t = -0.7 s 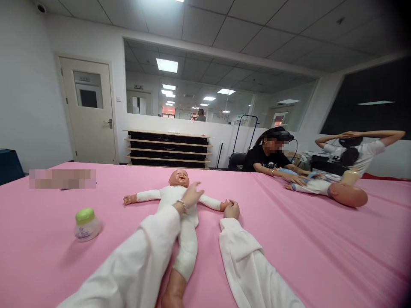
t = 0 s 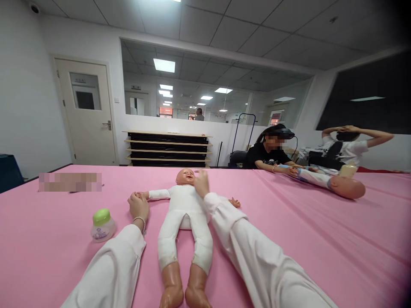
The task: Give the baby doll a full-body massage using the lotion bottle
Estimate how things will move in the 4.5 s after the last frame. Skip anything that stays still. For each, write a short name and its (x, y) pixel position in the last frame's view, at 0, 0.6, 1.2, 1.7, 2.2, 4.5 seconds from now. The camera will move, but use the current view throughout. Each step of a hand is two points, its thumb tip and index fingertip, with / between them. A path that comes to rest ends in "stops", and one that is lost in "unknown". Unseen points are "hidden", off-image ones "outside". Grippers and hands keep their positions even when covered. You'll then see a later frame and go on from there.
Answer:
left hand: (142, 194)/(135, 193) (150, 192)/(145, 187) (157, 194)/(155, 187) (154, 194)/(154, 187) (138, 197)/(136, 195) unknown
right hand: (196, 179)/(192, 173) (152, 190)/(147, 185) (156, 184)/(155, 189) (154, 189)/(152, 189) (152, 204)/(149, 198) (161, 288)/(158, 279)

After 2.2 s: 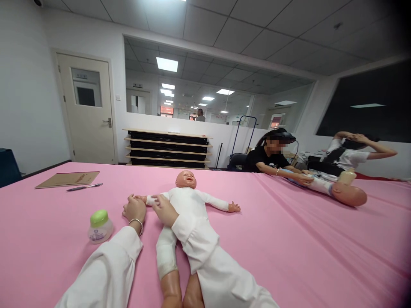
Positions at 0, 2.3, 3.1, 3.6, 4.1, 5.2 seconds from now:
baby doll in white bodysuit: (188, 205) (191, 213) (190, 212) (188, 212) (194, 214) (189, 213)
right hand: (152, 207)/(150, 200) (161, 298)/(157, 287) (173, 268)/(165, 270) outside/(208, 281) (238, 272)/(239, 256) (239, 242)/(229, 241)

